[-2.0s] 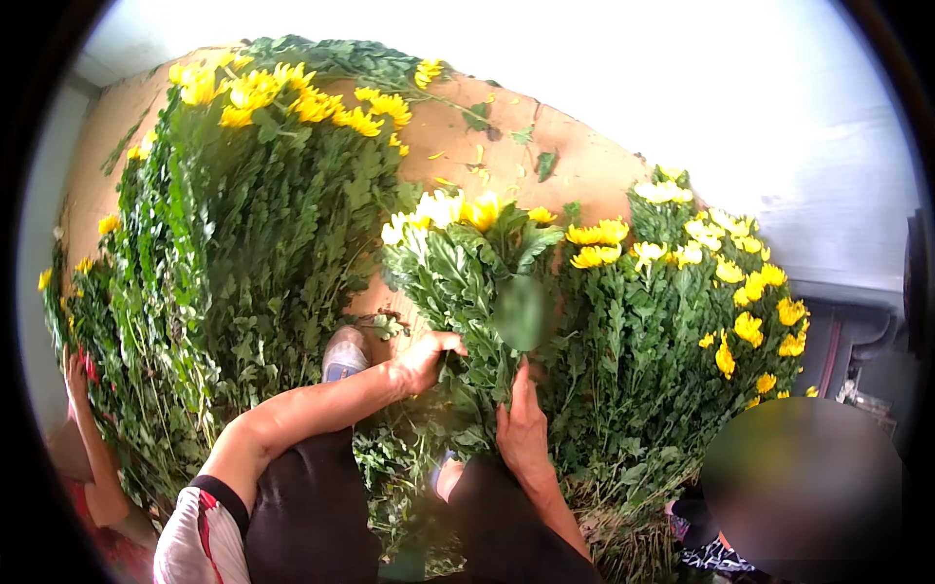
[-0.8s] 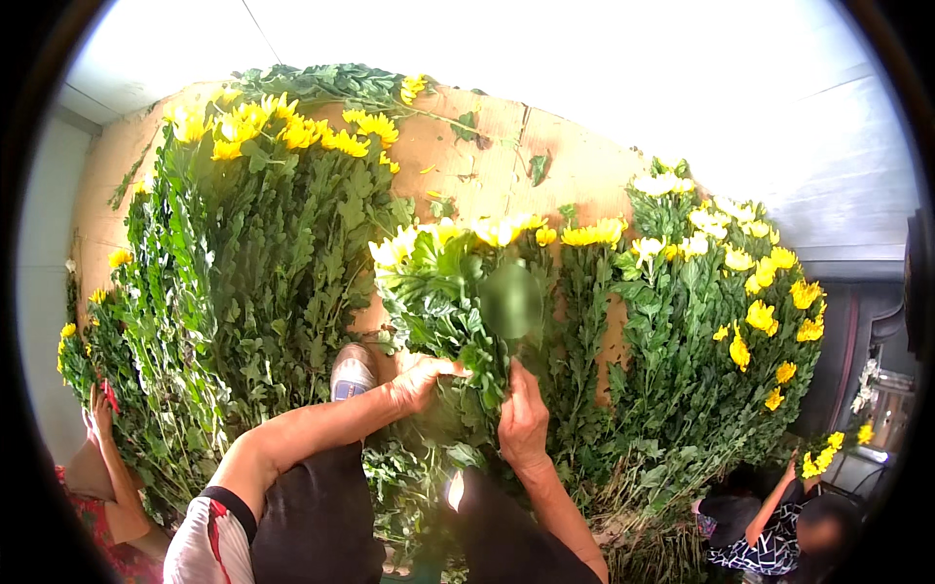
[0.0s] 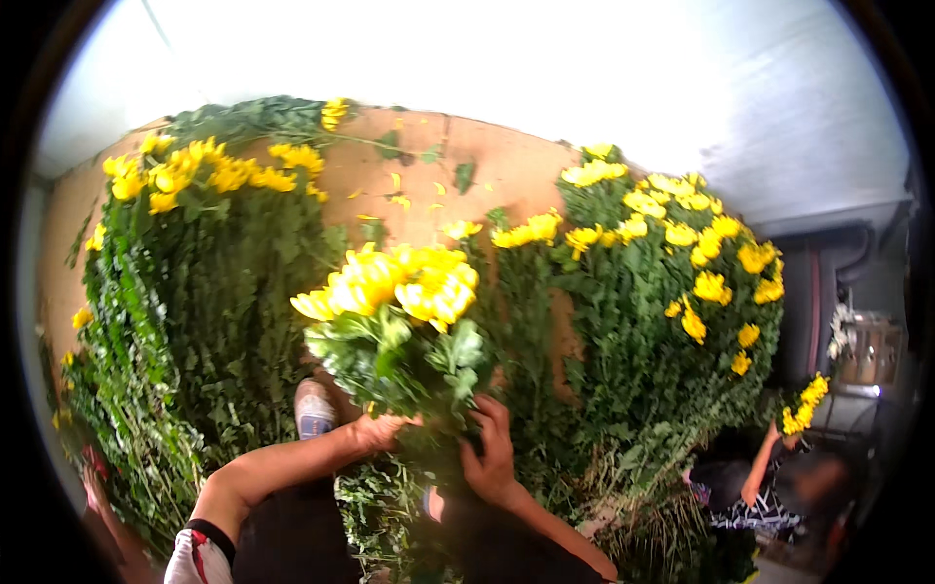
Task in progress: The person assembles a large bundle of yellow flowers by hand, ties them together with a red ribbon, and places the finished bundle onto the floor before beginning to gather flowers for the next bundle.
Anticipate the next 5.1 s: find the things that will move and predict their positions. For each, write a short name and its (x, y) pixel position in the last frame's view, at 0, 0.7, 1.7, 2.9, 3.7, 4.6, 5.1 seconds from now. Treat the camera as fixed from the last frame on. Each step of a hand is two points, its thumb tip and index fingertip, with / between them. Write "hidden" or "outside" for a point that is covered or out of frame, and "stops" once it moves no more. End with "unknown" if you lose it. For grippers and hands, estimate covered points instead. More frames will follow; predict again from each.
bundle of yellow flowers: (406, 372) (392, 368) (390, 349) (280, 317) hidden outside outside
left hand: (415, 412)/(431, 405) (400, 380)/(412, 376) (415, 382)/(420, 382) (233, 284)/(248, 265) unknown
right hand: (473, 435)/(477, 410) (548, 338)/(562, 330) (448, 425)/(441, 384) (499, 424)/(495, 401) (588, 447)/(611, 430) outside outside

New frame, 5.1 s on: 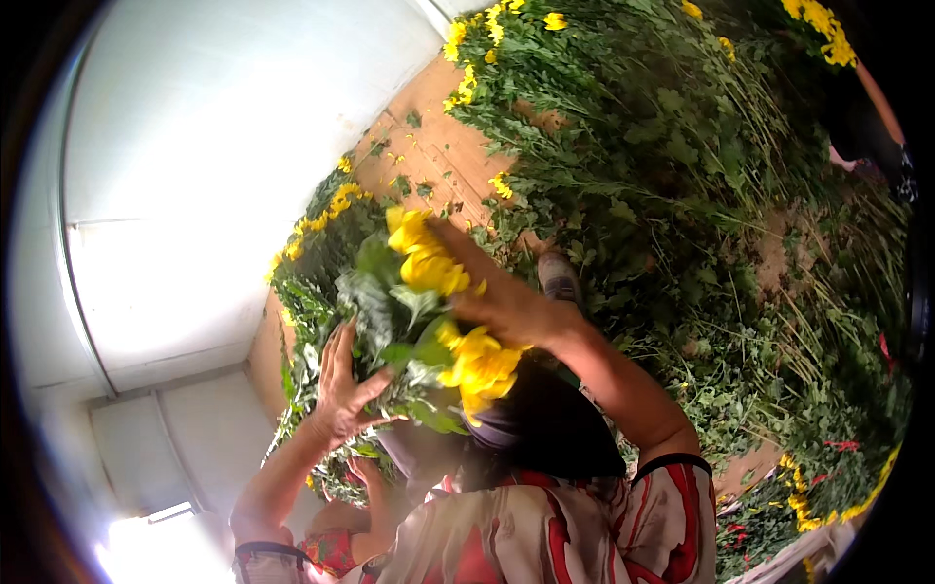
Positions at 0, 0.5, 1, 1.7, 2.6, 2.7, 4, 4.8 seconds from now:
bundle of yellow flowers: (387, 336) (361, 360) (362, 368) (326, 420) (351, 347) (351, 342) (376, 337) (361, 390)
left hand: (403, 420)/(393, 362) (395, 419)/(317, 372) (382, 405)/(330, 321) (258, 456)/(246, 453) (549, 475)/(548, 472) (545, 474)/(543, 470) (406, 460)/(406, 454) (408, 422)/(405, 419)
right hand: (441, 299)/(434, 224) (409, 376)/(357, 283) (411, 378)/(360, 317) (445, 329)/(340, 287) (417, 348)/(331, 292) (421, 342)/(331, 288) (380, 389)/(317, 353) (426, 387)/(340, 336)

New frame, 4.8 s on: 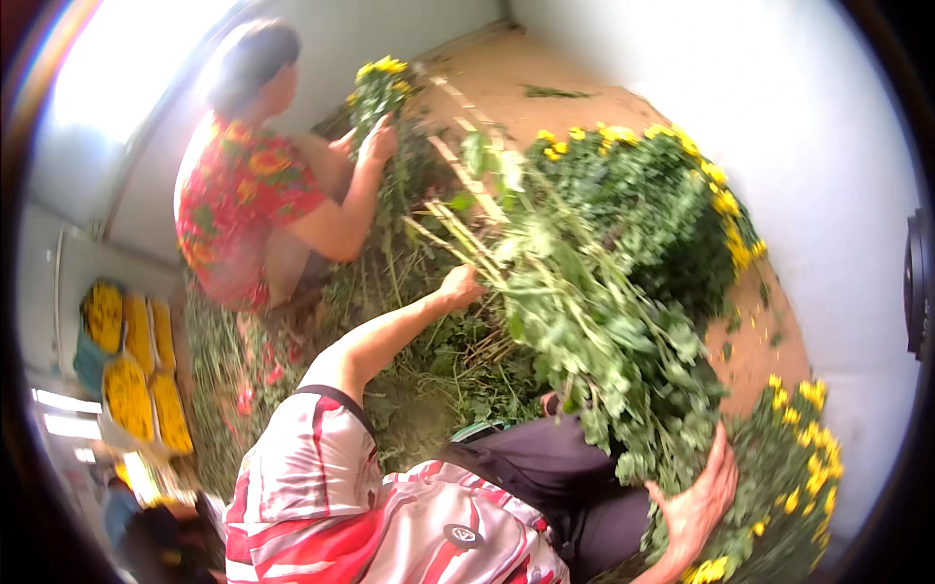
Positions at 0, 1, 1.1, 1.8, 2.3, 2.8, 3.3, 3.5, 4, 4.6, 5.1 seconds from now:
bundle of yellow flowers: (628, 365) (607, 304) (615, 300) (599, 302) (624, 307) (644, 339) (649, 345) (631, 332) (616, 287) (598, 339) (647, 403)
red ribbon: hidden hidden hidden (377, 322) (377, 322) (377, 322) (425, 290) (394, 295) (216, 457) (722, 246) (785, 543)
red ribbon: hidden hidden hidden hidden hidden hidden hidden hidden hidden (707, 369) (719, 440)
left hand: (484, 285)/(483, 274) (405, 358)/(398, 348) (399, 354)/(391, 344) (320, 426)/(306, 424) (312, 384)/(296, 380) (403, 343)/(398, 336) (475, 303)/(472, 308) (440, 302)/(442, 307) (240, 445)/(244, 449) (648, 430)/(646, 418) (679, 460)/(707, 451)
right hand: (653, 486)/(730, 427) (680, 435)/(720, 363) (683, 429)/(726, 362) (669, 428)/(711, 359) (676, 450)/(739, 377) (672, 466)/(742, 394) (669, 472)/(742, 408) (679, 464)/(733, 406) (688, 426)/(732, 369) (642, 460)/(715, 397) (626, 480)/(696, 439)

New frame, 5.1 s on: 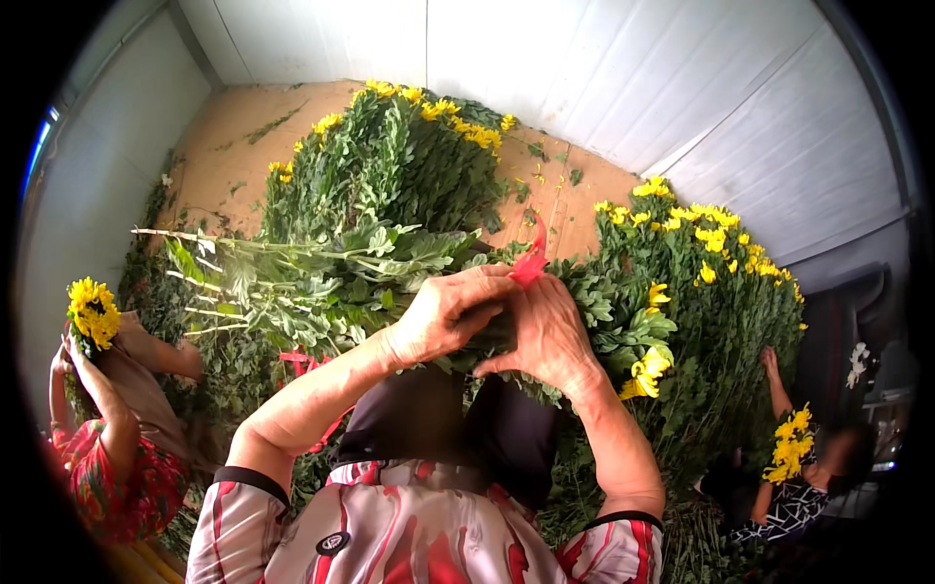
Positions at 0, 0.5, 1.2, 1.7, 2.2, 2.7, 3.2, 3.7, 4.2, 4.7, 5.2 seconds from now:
bundle of yellow flowers: (438, 292) (424, 295) (438, 300) (491, 289) (472, 295) (468, 296) (479, 294) (499, 312) (429, 298) (452, 299) (444, 296)
red ribbon: (532, 260) (521, 240) (519, 234) (640, 155) (603, 163) (536, 220) (501, 233) (463, 249) (464, 235) (488, 342) (473, 271)
red ribbon: (526, 272) (505, 292) (606, 272) (713, 335) hidden hidden hidden hidden hidden hidden hidden
left hand: (499, 311)/(515, 286) (481, 347)/(494, 289) (453, 344)/(482, 269) (445, 329)/(480, 256) (436, 337)/(472, 264) (435, 345)/(485, 264) (479, 314)/(512, 250) (507, 345)/(536, 273) (502, 315)/(515, 270) (490, 340)/(521, 274) (498, 340)/(514, 294)
right hand: (483, 362)/(509, 287) (515, 284)/(502, 267) (632, 235)/(593, 224) (722, 328)/(713, 334) (539, 235)/(526, 220) (598, 239)/(590, 240) (580, 284)/(579, 280) (530, 306)/(533, 305) (505, 350)/(512, 349) (539, 364)/(541, 372) (506, 263)/(501, 286)

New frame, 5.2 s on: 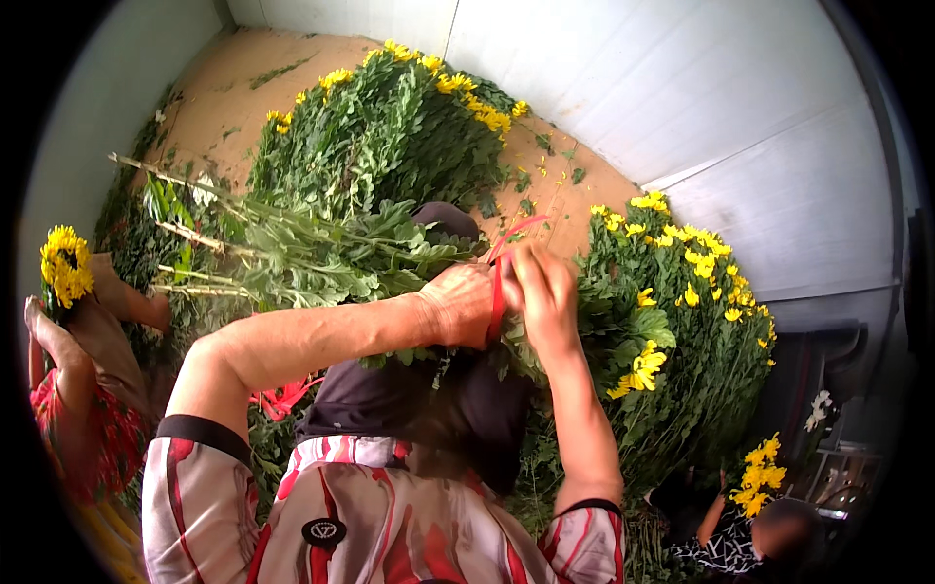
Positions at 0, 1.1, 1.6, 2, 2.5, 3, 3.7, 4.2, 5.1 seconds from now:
bundle of yellow flowers: (431, 285) (438, 286) (436, 290) (442, 291) (439, 291) (428, 296) (436, 301) (415, 299) (431, 308)
red ribbon: (498, 285) (496, 320) (492, 280) (493, 276) (500, 295) (503, 289) (496, 299) (515, 318) (502, 298)
left hand: (481, 340)/(505, 293) (502, 316)/(507, 295) (518, 259)/(506, 278) (510, 253)/(497, 264) (500, 266)/(510, 252) (503, 259)/(513, 242) (521, 242)/(505, 262) (501, 323)/(504, 300) (497, 305)/(502, 297)
right hand: (511, 266)/(500, 289) (537, 274)/(539, 262) (495, 291)/(526, 263) (487, 292)/(499, 283) (518, 262)/(512, 255) (519, 263)/(515, 258) (489, 334)/(504, 337) (523, 307)/(517, 312) (526, 317)/(524, 319)

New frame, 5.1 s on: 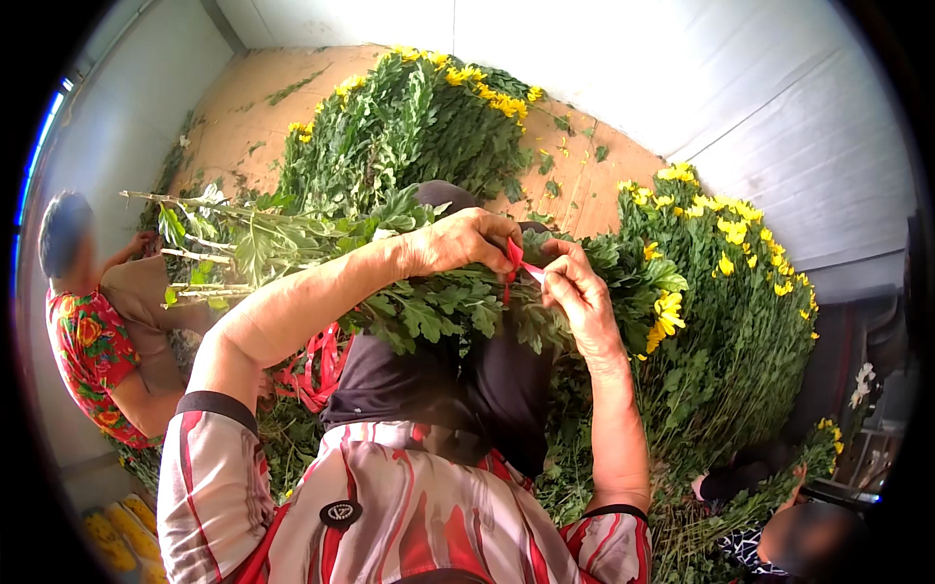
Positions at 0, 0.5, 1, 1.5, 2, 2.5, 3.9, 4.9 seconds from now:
bundle of yellow flowers: (446, 277) (454, 279) (452, 278) (455, 278) (442, 271) (445, 274) (551, 310) (625, 570)
red ribbon: (516, 263) (515, 267) (493, 281) (502, 288) (506, 281) (509, 275) (492, 305) hidden
left hand: (511, 270)/(517, 263) (515, 275)/(518, 271) (501, 279)/(507, 269) (503, 274)/(511, 269) (505, 267)/(518, 257) (508, 266)/(508, 253) (302, 256)/(321, 203) (367, 163)/(385, 125)
right hand: (541, 280)/(541, 283) (507, 306)/(510, 295) (501, 301)/(504, 287) (514, 285)/(524, 265) (522, 269)/(529, 258) (527, 269)/(526, 259) (544, 312)/(542, 277) (590, 529)/(600, 530)

